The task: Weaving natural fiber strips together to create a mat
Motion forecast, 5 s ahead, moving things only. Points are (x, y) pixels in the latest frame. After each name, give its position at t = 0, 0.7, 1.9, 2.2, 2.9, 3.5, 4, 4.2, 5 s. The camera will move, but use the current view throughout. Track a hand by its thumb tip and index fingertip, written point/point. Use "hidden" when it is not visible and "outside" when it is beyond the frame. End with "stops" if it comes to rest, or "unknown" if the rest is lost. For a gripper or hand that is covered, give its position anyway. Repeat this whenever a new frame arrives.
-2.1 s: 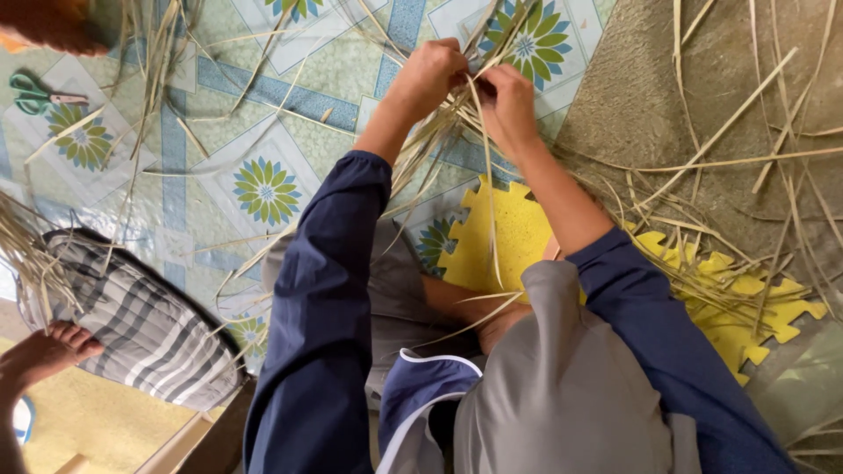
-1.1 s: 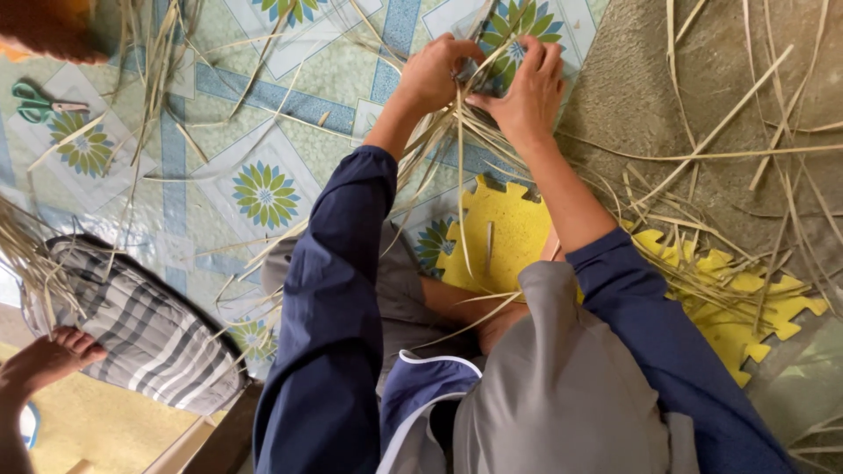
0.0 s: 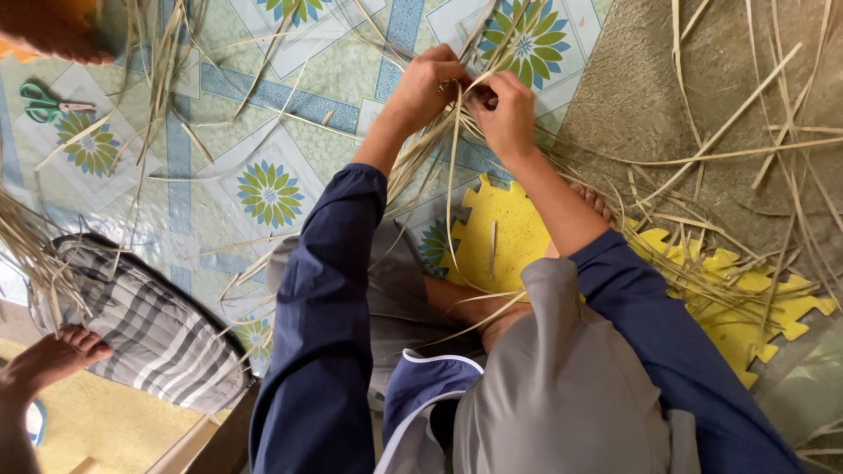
left hand: (458, 87)/(470, 81) (458, 79)/(463, 79) (464, 79)/(471, 69) (469, 79)/(478, 70) (469, 75)/(489, 45) (470, 77)/(479, 74) (469, 76)/(471, 76) stops
right hand: (469, 97)/(471, 84) (466, 101)/(459, 98) (485, 73)/(478, 62) (527, 43)/(534, 20) unknown

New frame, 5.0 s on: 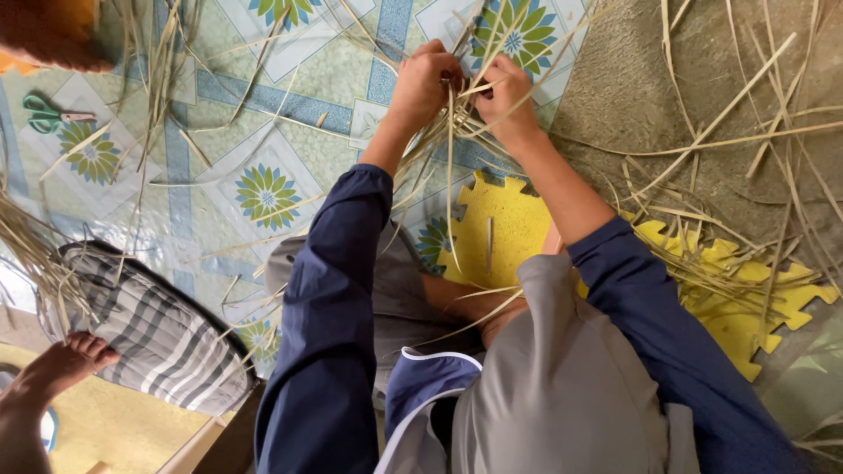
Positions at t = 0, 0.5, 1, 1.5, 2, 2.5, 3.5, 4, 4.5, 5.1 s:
partly woven fiber mat: (458, 115) (460, 114) (460, 117) (462, 118) (462, 119) (462, 120) (450, 117) (445, 113) (438, 106) (437, 112)
left hand: (459, 74)/(460, 78) (457, 78)/(459, 79) (459, 77)/(457, 83) (459, 81)/(460, 86) (463, 82)/(460, 87) (462, 80)/(458, 85) (457, 74)/(428, 15) (474, 79)/(437, 13) (480, 98)/(429, 9) (475, 100)/(421, 13)
right hand: (469, 90)/(471, 88) (482, 89)/(477, 84) (477, 87)/(480, 88) (480, 93)/(480, 91) (480, 98)/(478, 95) (481, 104)/(478, 95) (477, 85)/(455, 88) (499, 34)/(503, 51) (549, 97)/(548, 105) (433, 55)/(442, 57)

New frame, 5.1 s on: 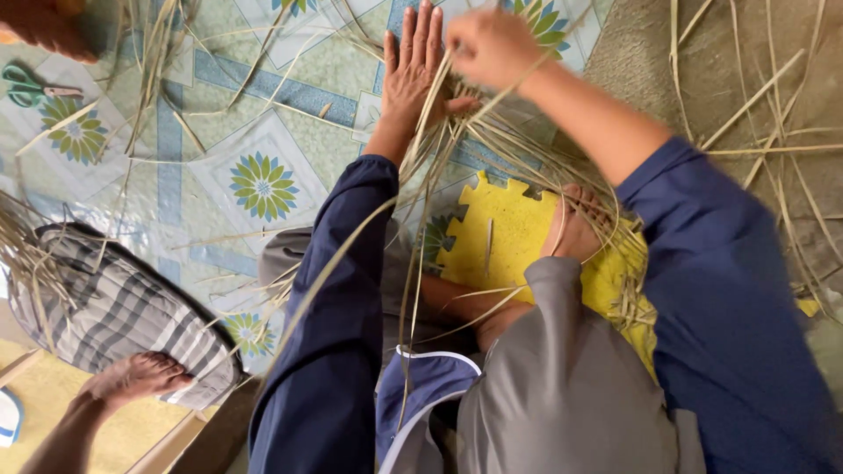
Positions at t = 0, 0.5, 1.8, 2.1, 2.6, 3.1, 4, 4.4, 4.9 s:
left hand: (483, 106)/(436, 15) (482, 110)/(434, 18) (448, 89)/(452, 81) (449, 85)/(448, 82) (452, 87)/(446, 85) (441, 93)/(447, 84) (444, 98)/(442, 83) (443, 98)/(439, 72) (489, 152)/(447, 73)
right hand: (446, 59)/(456, 62) (546, 28)/(556, 19) (459, 94)/(459, 93) (460, 90)/(460, 89) (458, 87)/(459, 91) (456, 99)/(460, 91) (456, 100)/(456, 95) (436, 113)/(448, 77) (454, 92)/(453, 90)

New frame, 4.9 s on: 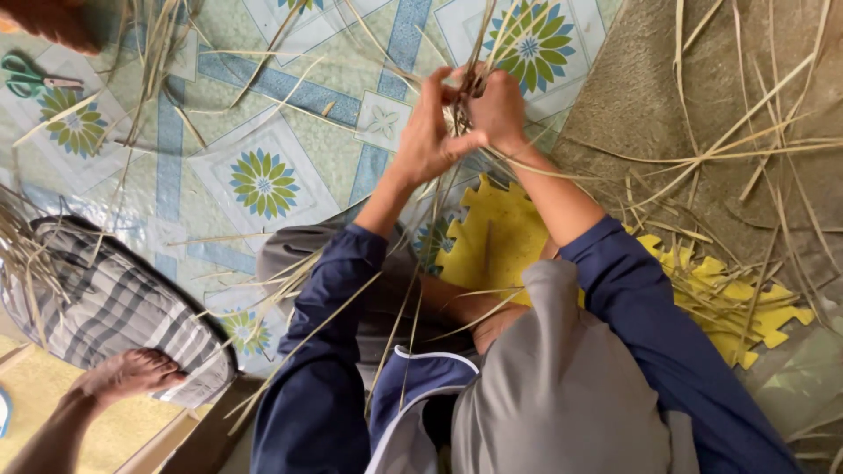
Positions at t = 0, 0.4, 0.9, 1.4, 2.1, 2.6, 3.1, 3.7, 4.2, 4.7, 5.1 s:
partly woven fiber mat: (460, 118) (477, 125) (459, 96) (447, 90) (456, 87) (452, 85) (451, 85) stops
left hand: (493, 146)/(451, 66) (485, 141)/(479, 72) (178, 240)/(162, 231) (343, 203)/(307, 162) (451, 110)/(439, 90) (440, 99)/(408, 78) (425, 79)/(424, 88) (441, 106)/(401, 81) (435, 127)/(421, 101) (434, 123)/(429, 99) (433, 124)/(428, 94)
right hand: (457, 86)/(456, 84) (450, 87)/(455, 84) (453, 68)/(453, 62) (483, 62)/(463, 54) (478, 63)/(472, 62) (480, 74)/(456, 62) (439, 62)/(438, 60) (476, 83)/(474, 52) (436, 118)/(457, 75) (451, 112)/(461, 72) (453, 109)/(460, 70)

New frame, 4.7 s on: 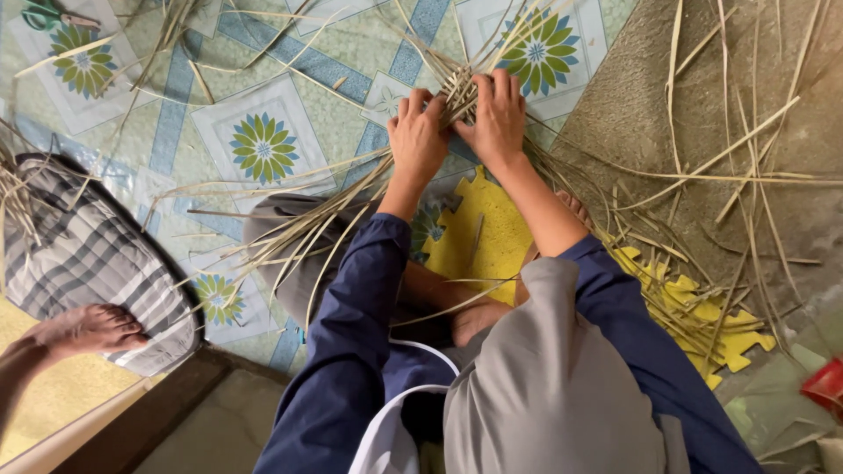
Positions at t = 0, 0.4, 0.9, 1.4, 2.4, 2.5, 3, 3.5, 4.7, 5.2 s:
partly woven fiber mat: (460, 96) (459, 96) (465, 92) (478, 94) (477, 100) (478, 102) (491, 115) (473, 116) (476, 110) (469, 106)
left hand: (443, 125)/(442, 101) (442, 126)/(442, 96) (445, 130)/(436, 86) (483, 107)/(468, 60) (464, 80)/(472, 58) (465, 83)/(473, 61) (480, 108)/(488, 84) (466, 136)/(450, 112) (469, 164)/(453, 112) (402, 329)/(404, 316)
right hand: (459, 118)/(475, 80) (462, 115)/(476, 79) (464, 129)/(508, 87) (483, 143)/(515, 102) (560, 159)/(562, 159) (585, 172)/(581, 165) (670, 338)/(657, 347) (609, 206)/(616, 182) (659, 159)/(684, 140) (531, 171)/(531, 162)

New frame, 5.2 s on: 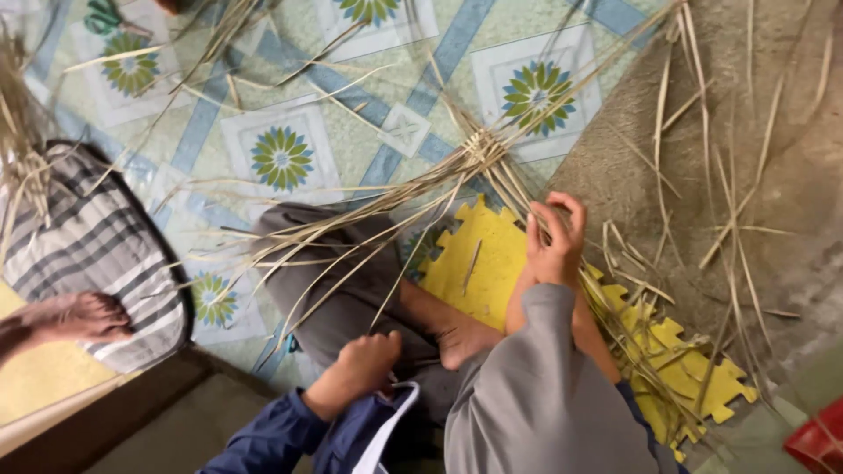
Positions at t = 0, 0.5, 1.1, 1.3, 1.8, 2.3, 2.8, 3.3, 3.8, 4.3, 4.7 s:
partly woven fiber mat: (483, 147) (483, 147) (475, 155) (464, 147) (464, 144) (467, 151) (467, 155) (472, 150) (471, 148) (490, 163) (509, 159)
left hand: (388, 355)/(391, 342) (386, 365)/(387, 370) (398, 248)/(389, 173) (370, 259)/(344, 183) (465, 253)/(470, 233) (457, 173)/(453, 153) (452, 138)/(450, 134) (460, 135)/(451, 110) (464, 159)/(472, 133) (472, 171)/(476, 143) (441, 159)/(455, 139)
right hand: (528, 214)/(529, 205) (516, 220)/(529, 202) (496, 226)/(531, 189) (495, 217)/(524, 183) (500, 217)/(520, 179) (482, 148)/(472, 139) (484, 142)/(474, 136) (469, 153)/(478, 132) (471, 165)/(481, 130) (597, 163)/(604, 145) (737, 248)/(759, 252)

